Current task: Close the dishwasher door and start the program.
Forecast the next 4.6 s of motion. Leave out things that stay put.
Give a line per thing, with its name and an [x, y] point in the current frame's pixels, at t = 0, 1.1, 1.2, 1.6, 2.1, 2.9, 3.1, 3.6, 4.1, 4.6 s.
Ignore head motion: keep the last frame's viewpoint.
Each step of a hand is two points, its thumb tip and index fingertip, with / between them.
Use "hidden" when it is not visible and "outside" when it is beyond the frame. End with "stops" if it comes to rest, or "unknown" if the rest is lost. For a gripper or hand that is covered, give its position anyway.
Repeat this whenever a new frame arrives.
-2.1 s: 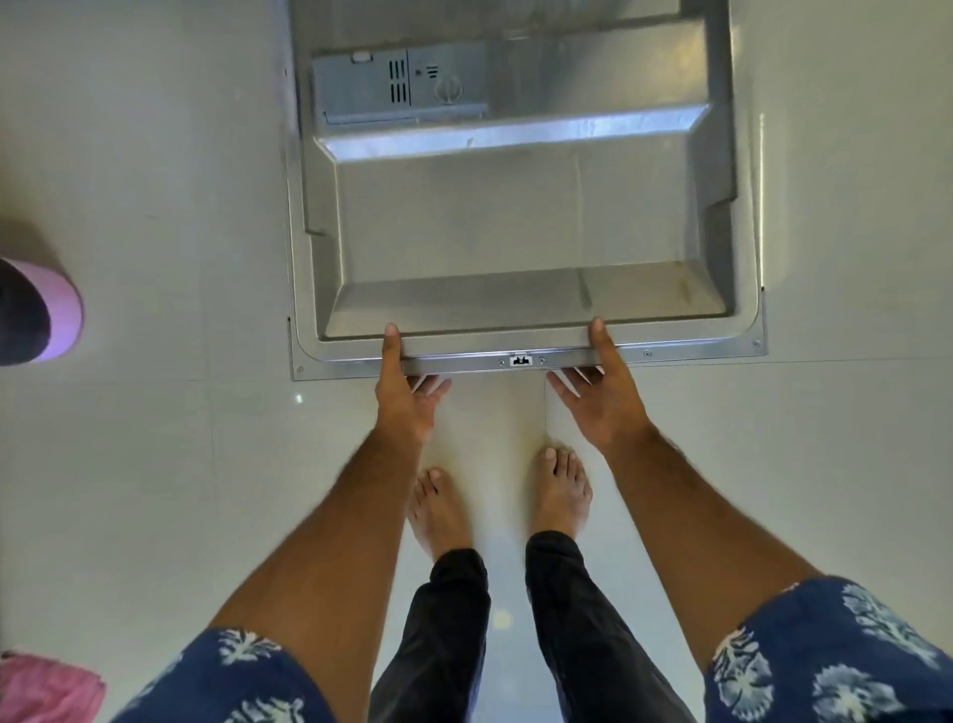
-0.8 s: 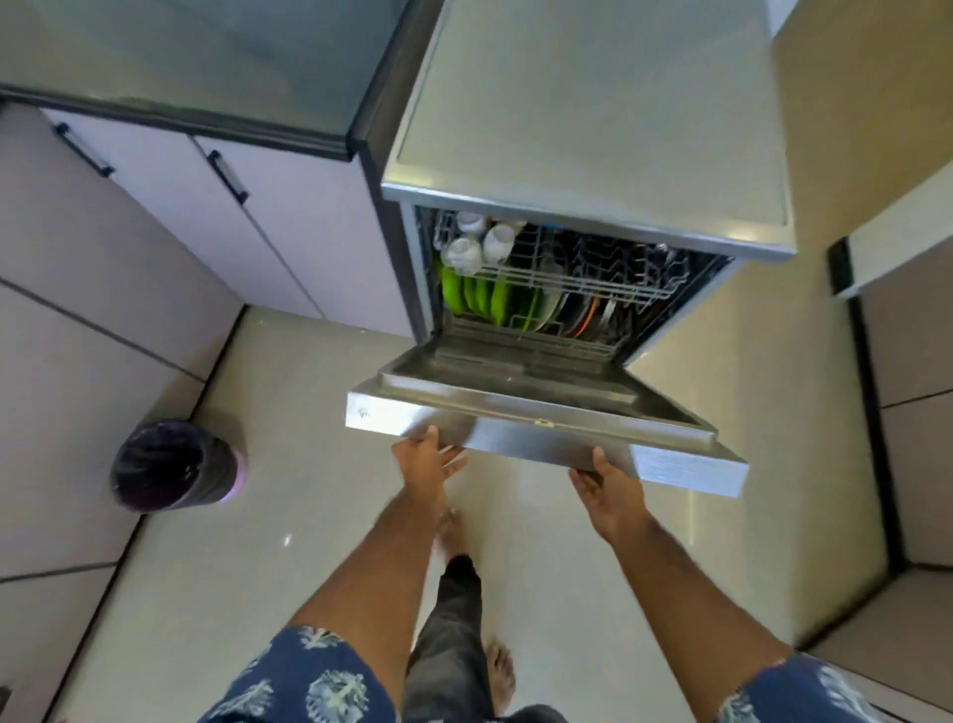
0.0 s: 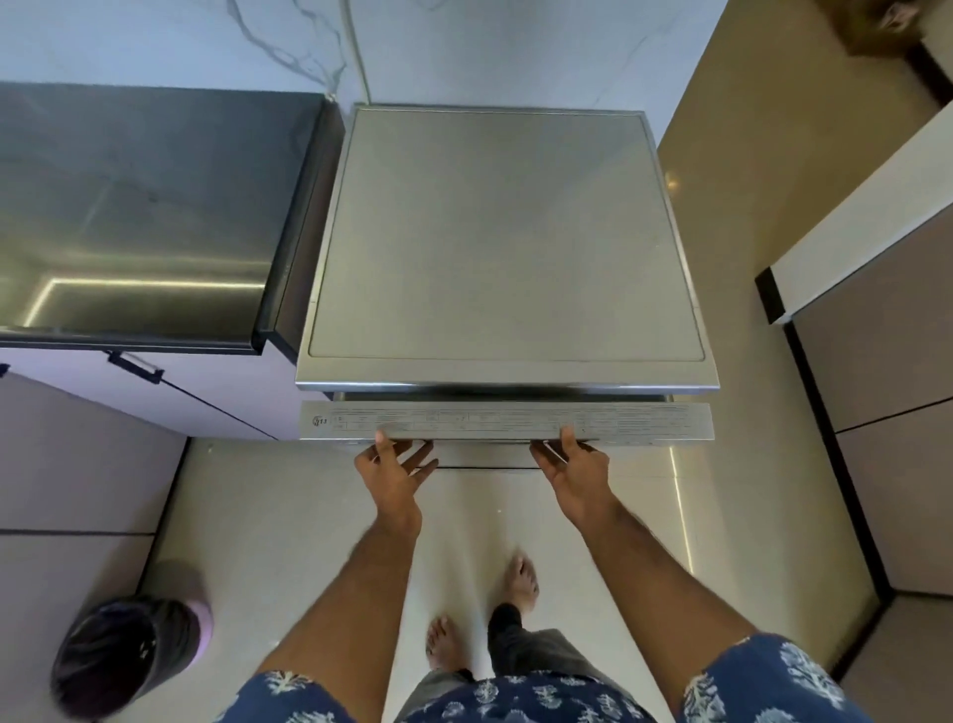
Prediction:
silver dishwasher door: [506, 432] [496, 417] [497, 418] [482, 419] [484, 431] [468, 452] [455, 462] [448, 472] stops
left hand: [385, 430]/[392, 438] [386, 395]/[382, 396] [388, 398]/[383, 398] [352, 407]/[365, 371] [344, 399]/[369, 347] [361, 400]/[363, 359] [375, 395]/[360, 359] [386, 401]/[358, 386] stops
right hand: [563, 434]/[561, 435] [465, 409]/[475, 389] [466, 411]/[476, 390] [445, 419]/[460, 392] [464, 431]/[476, 392] [442, 396]/[468, 361] [452, 402]/[469, 375] [447, 406]/[469, 393] stops

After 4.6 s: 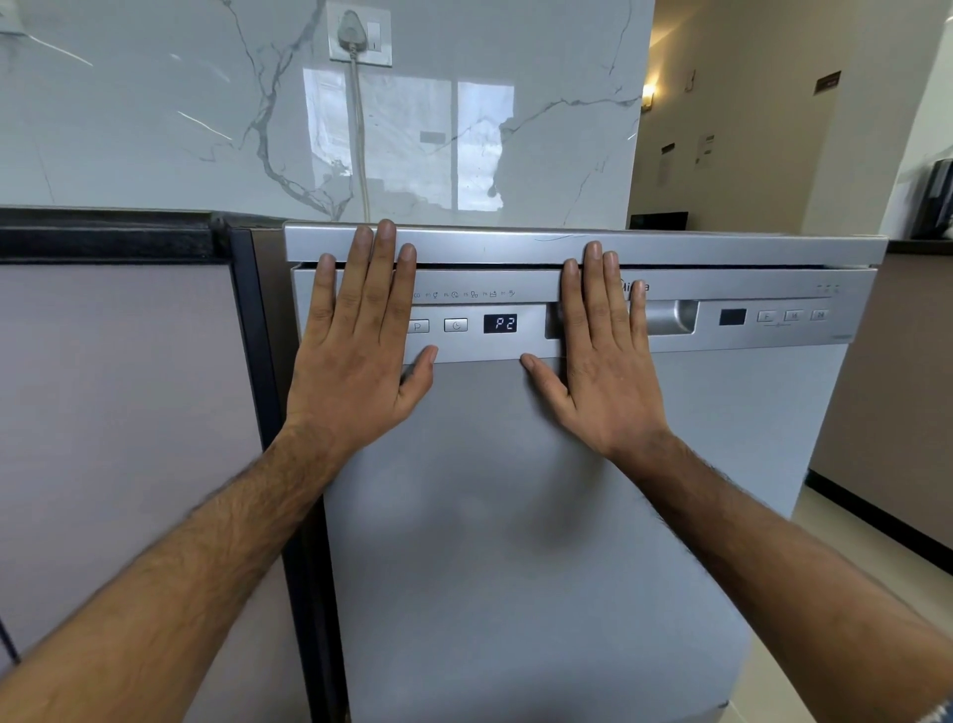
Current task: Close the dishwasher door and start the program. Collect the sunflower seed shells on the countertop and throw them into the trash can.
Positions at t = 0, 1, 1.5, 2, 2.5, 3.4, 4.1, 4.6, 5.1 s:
silver dishwasher door: [563, 499] [567, 492] [624, 440] [624, 440] [624, 440] [624, 440] hidden hidden hidden
left hand: [432, 335]/[402, 243] [432, 335]/[399, 244] [405, 353]/[399, 244] [333, 57]/outside outside outside outside outside outside
right hand: [532, 344]/[580, 263] [531, 346]/[579, 268] [559, 369]/[583, 274] [564, 66]/[586, 5] outside outside outside outside outside

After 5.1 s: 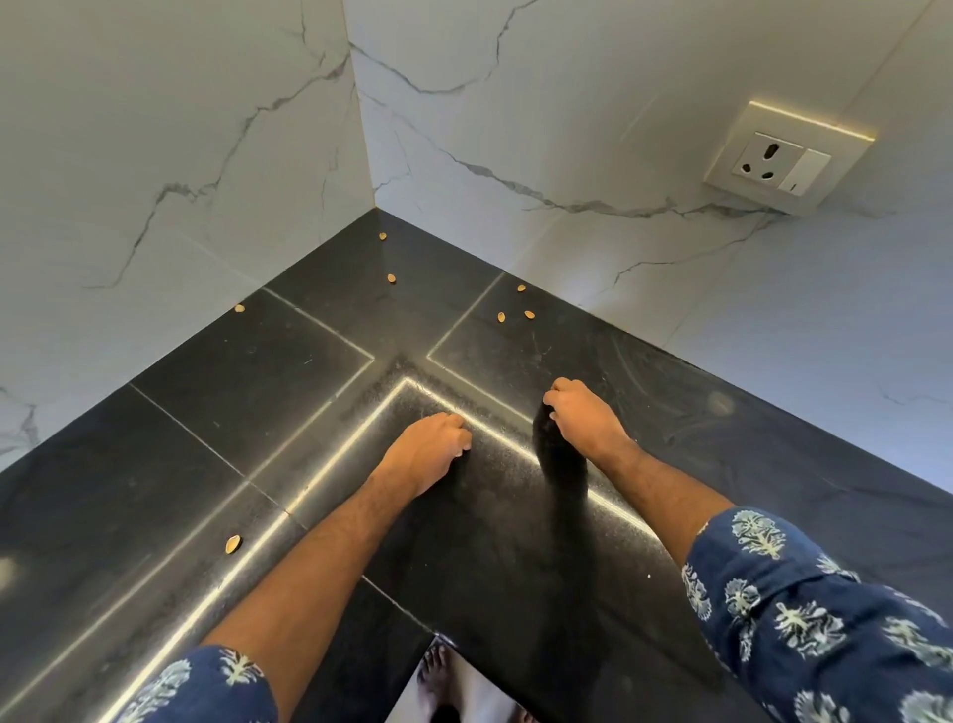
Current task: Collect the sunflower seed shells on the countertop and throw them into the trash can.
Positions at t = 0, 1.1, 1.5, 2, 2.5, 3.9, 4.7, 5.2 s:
sunflower seed shell: [463, 449] [452, 453] [452, 464] [465, 479] hidden hidden hidden hidden
sunflower seed shell: [546, 400] [538, 428] [523, 455] [504, 492] hidden hidden hidden hidden
sunflower seed shell: [232, 544] [232, 544] [232, 544] [232, 544] [270, 550] hidden hidden hidden
sunflower seed shell: [500, 316] [500, 316] [500, 316] [500, 316] [500, 316] [500, 316] [499, 314] [466, 290]
left hand: [453, 443]/[465, 446] [442, 455]/[454, 448] [448, 463]/[447, 454] [460, 482]/[460, 477] [286, 563]/[278, 540] [454, 344]/[457, 339] [502, 305]/[494, 304] [462, 290]/[461, 293]
right hand: [558, 410]/[549, 406] [551, 429]/[532, 430] [523, 436]/[518, 448] [490, 459]/[469, 467] [401, 511]/[401, 527] [522, 328]/[522, 320] [524, 316]/[518, 304] [527, 310]/[535, 301]

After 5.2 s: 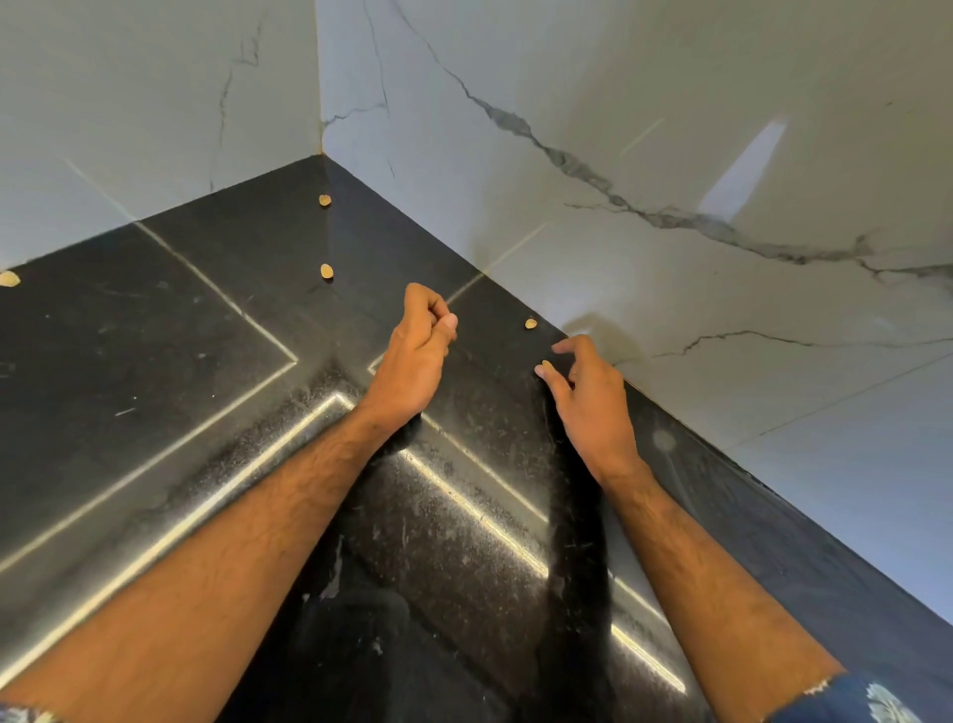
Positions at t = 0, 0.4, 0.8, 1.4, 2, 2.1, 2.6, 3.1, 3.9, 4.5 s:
sunflower seed shell: [530, 323] [530, 323] [530, 323] [531, 321] [490, 321] hidden hidden hidden hidden hidden
sunflower seed shell: [9, 279] [9, 279] [9, 279] [9, 279] [9, 279] [9, 279] [9, 279] [9, 279] [16, 285] outside
left hand: [446, 318]/[443, 323] [412, 329]/[439, 306] [336, 252]/[366, 258] [357, 260]/[326, 255] [331, 257]/[307, 257] [313, 245]/[300, 260] [59, 265]/[84, 240] outside [7, 281]/outside outside
right hand: [543, 364]/[555, 352] [569, 346]/[567, 360] [557, 335]/[534, 332] [530, 322]/[531, 318] [485, 312]/[481, 322] [461, 320]/[438, 320] [348, 220]/[338, 205] [322, 198]/[326, 204] [229, 253]/[201, 259] [159, 372]/[126, 364]

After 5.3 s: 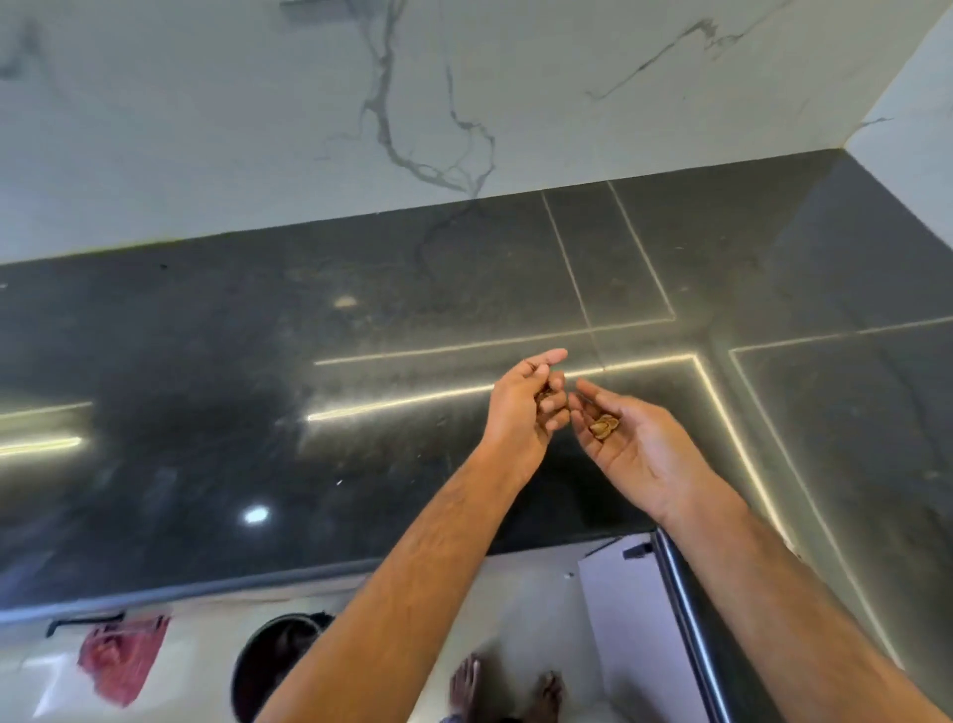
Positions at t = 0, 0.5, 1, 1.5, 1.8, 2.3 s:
left hand: [541, 372]/[562, 359] [299, 575]/[294, 633] outside outside [204, 714]/[221, 701] [230, 684]/[237, 694]
right hand: [593, 395]/[573, 385] [374, 587]/[343, 603] outside outside outside/[224, 707] [249, 714]/[249, 704]

